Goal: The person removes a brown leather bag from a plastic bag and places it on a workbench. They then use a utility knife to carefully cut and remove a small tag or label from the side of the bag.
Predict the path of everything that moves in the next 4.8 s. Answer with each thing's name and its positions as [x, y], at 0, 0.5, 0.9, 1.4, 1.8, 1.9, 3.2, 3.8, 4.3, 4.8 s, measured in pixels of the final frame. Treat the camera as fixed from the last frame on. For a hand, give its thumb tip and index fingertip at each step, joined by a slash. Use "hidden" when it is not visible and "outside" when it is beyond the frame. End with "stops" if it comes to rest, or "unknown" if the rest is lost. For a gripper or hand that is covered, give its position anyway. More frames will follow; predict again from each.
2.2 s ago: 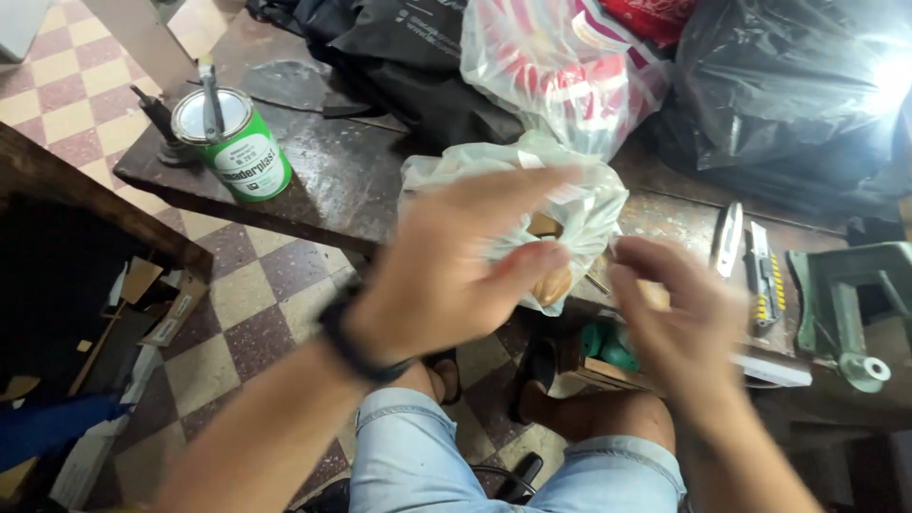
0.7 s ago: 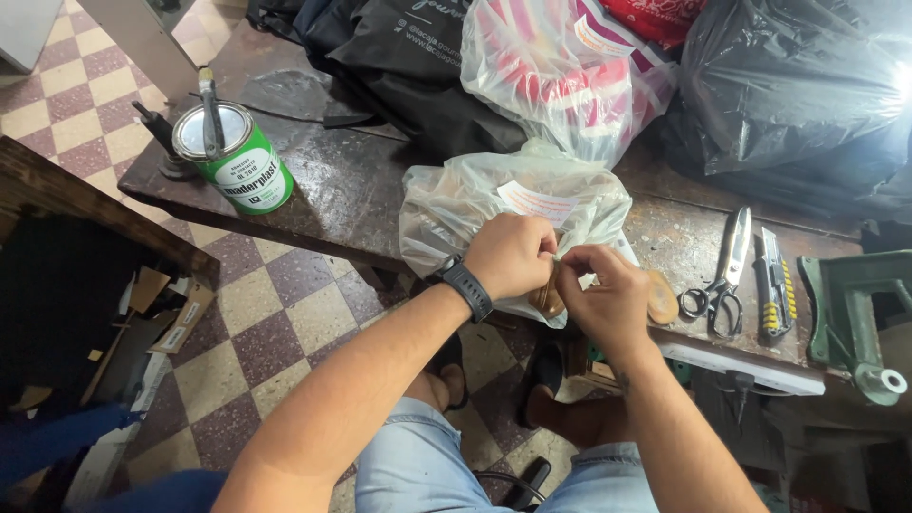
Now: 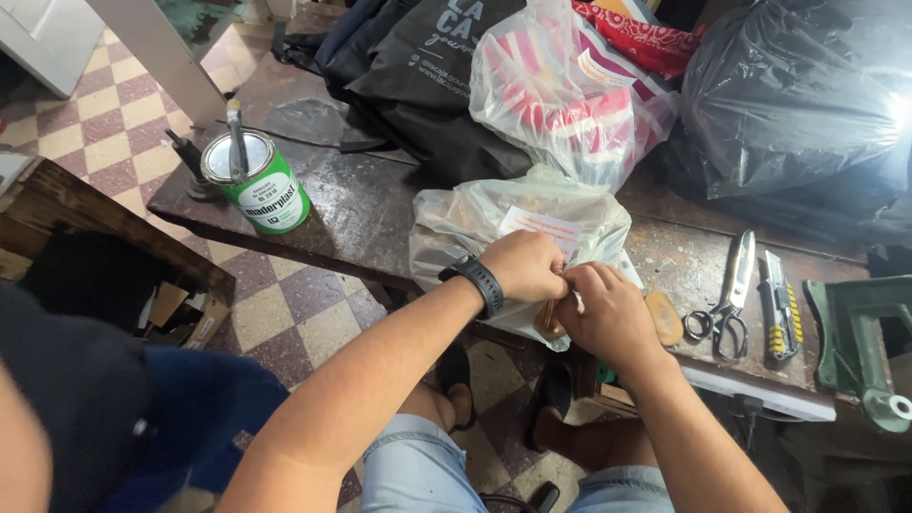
pale green translucent plastic bag: [516, 235] [526, 236] [526, 236] [532, 238] [540, 233] [541, 234] [501, 252] [482, 274] [470, 204] [466, 208]
brown leather backpack: [547, 311] [547, 311] [547, 311] [547, 311] [547, 311] [547, 311] [509, 307] [532, 256] [652, 138] [747, 45]
left hand: [554, 284]/[553, 291] [559, 275]/[552, 276] [557, 277]/[553, 283] [562, 290]/[556, 299] [568, 266]/[560, 275] [562, 264]/[556, 274] [463, 335]/[472, 321] [445, 273]/[409, 174] [421, 187]/[422, 187] [377, 199]/[379, 203]
right hand: [573, 289]/[568, 283] [565, 280]/[568, 282] [569, 287]/[573, 290] [567, 296]/[570, 292] [569, 288]/[577, 286] [579, 285]/[585, 285] [496, 329]/[498, 312] [573, 253]/[579, 229] unknown

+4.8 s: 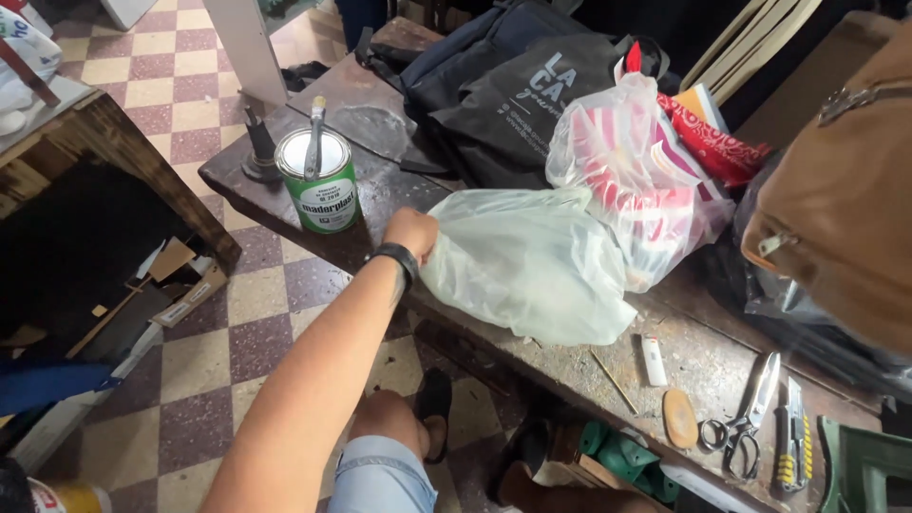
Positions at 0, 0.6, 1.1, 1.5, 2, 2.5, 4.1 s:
pale green translucent plastic bag: [527, 265] [465, 241] stops
brown leather backpack: [841, 192] [542, 319] [545, 313] [542, 316] [646, 279] [626, 345] [621, 292]
left hand: [430, 225]/[428, 228] [452, 291]/[421, 263] [464, 273]/[461, 227] [532, 371]/[493, 336] [510, 275]/[533, 246] [513, 185]/[531, 178] [433, 197]/[419, 170]
right hand: [856, 242]/[861, 216] [490, 395]/[492, 346] [561, 381]/[564, 358] [622, 286]/[607, 272] [758, 151]/[742, 143] [688, 304]/[704, 265] [821, 154]/[817, 143]

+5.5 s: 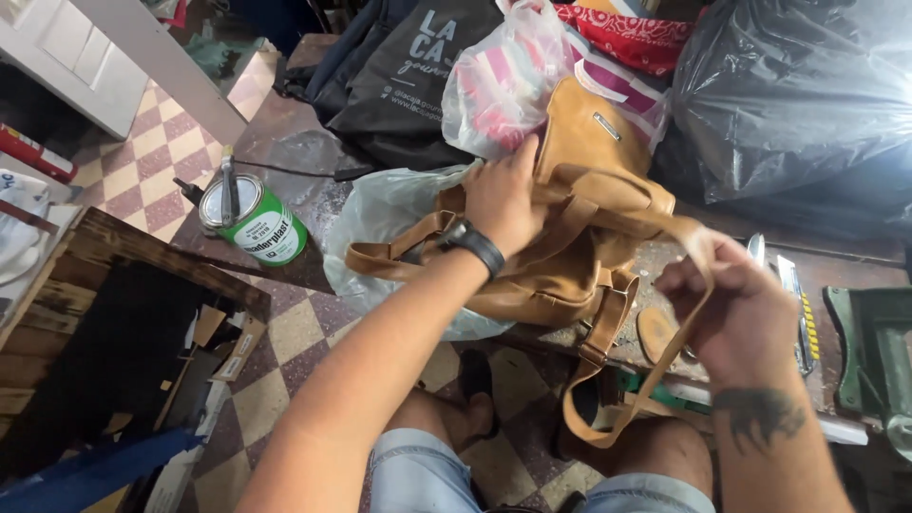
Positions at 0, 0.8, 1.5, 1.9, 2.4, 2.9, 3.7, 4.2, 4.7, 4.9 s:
brown leather backpack: [563, 228] [565, 147] [719, 123] [683, 152] [584, 272] [573, 304] [543, 291] [534, 211] [510, 277] [512, 283]
left hand: [539, 204]/[533, 134] [567, 39]/outside outside [505, 21]/outside [504, 195]/[483, 160] [495, 308]/[541, 241] [459, 282]/[444, 275] [470, 86]/[477, 59] [448, 351]/[450, 364] [452, 367]/[457, 381]
right hand: [710, 281]/[685, 248] [862, 123]/[787, 129] [898, 68]/[869, 75] outside/[825, 11] [434, 307]/[449, 242] [582, 279]/[626, 233] [568, 270]/[610, 211] [658, 217]/[666, 189] [616, 315]/[596, 289] [626, 312]/[639, 264]

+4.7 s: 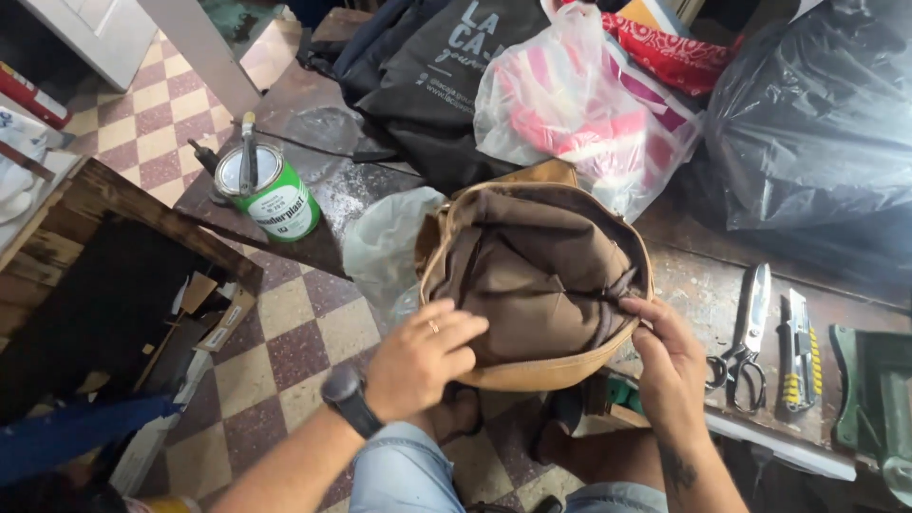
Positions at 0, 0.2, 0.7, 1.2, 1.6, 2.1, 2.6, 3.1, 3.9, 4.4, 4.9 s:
brown leather backpack: [539, 282] [539, 288] [541, 295] [535, 297] [532, 303] [531, 307] [522, 308] [520, 301] [538, 298] [544, 300] [547, 300]
left hand: [469, 350]/[469, 363] [472, 366]/[474, 381] [478, 399]/[495, 409] [460, 424]/[475, 400] [469, 336]/[424, 300] [439, 320]/[451, 303] [462, 334]/[464, 287] [478, 346]/[470, 292] [496, 322]/[507, 299] [518, 309]/[529, 291] [504, 312]/[510, 279]
right hand: [641, 333]/[622, 305] [649, 331]/[667, 284] [656, 267]/[675, 237] [496, 288]/[482, 261] [495, 297]/[485, 275] [493, 296]/[482, 272] [490, 300]/[490, 291] [526, 303]/[529, 322] [529, 302]/[528, 305] [742, 379]/[761, 354] [800, 345]/[801, 372]

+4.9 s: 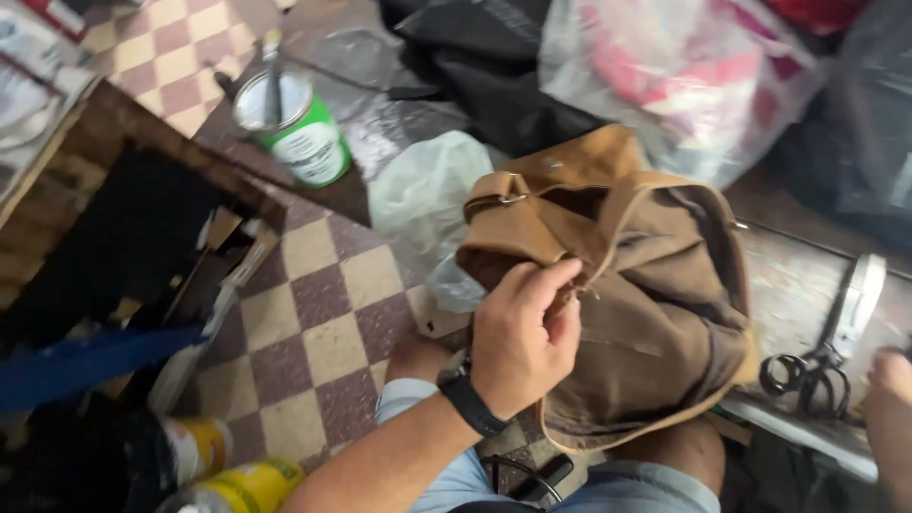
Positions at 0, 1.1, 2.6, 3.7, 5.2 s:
brown leather backpack: [620, 292] [774, 218] [683, 315] [676, 288] [683, 290]
yellow and black utility knife: hidden outside [851, 474] [676, 386] [690, 398]
left hand: [564, 300]/[577, 263] [673, 138]/[673, 169] [683, 258]/[622, 272] [668, 258]/[611, 269] [654, 283]/[642, 299]
right hand: [887, 352]/[882, 381] outside [799, 431]/[829, 375] [671, 344]/[677, 301] [663, 349]/[645, 305]

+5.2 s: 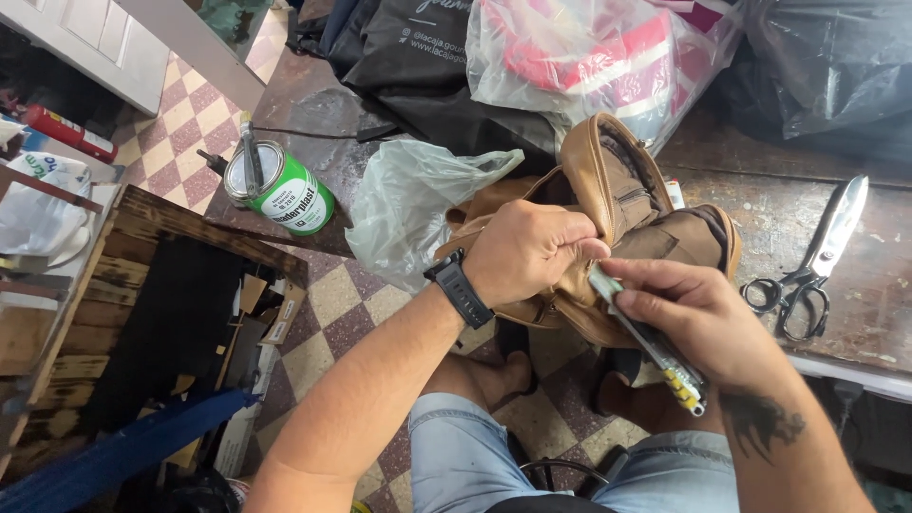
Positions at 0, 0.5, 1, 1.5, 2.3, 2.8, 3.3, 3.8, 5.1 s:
yellow and black utility knife: [648, 339] [649, 340] [653, 343] [632, 312] [637, 311] [622, 335] [628, 337] [629, 345] [608, 295]
left hand: [588, 242]/[579, 259] [578, 246]/[583, 259] [588, 243]/[580, 251] [578, 251]/[573, 240] [568, 268]/[563, 252] [567, 247]/[568, 253] [569, 246]/[568, 250] [554, 250]/[568, 253] [570, 265]/[560, 260]
right hand: [620, 301]/[600, 266] [619, 306]/[597, 272] [627, 307]/[604, 276] [599, 280]/[625, 236] [648, 291]/[630, 247] [612, 305]/[606, 270] [612, 297]/[599, 268] [609, 300]/[591, 273] [582, 263]/[603, 240]

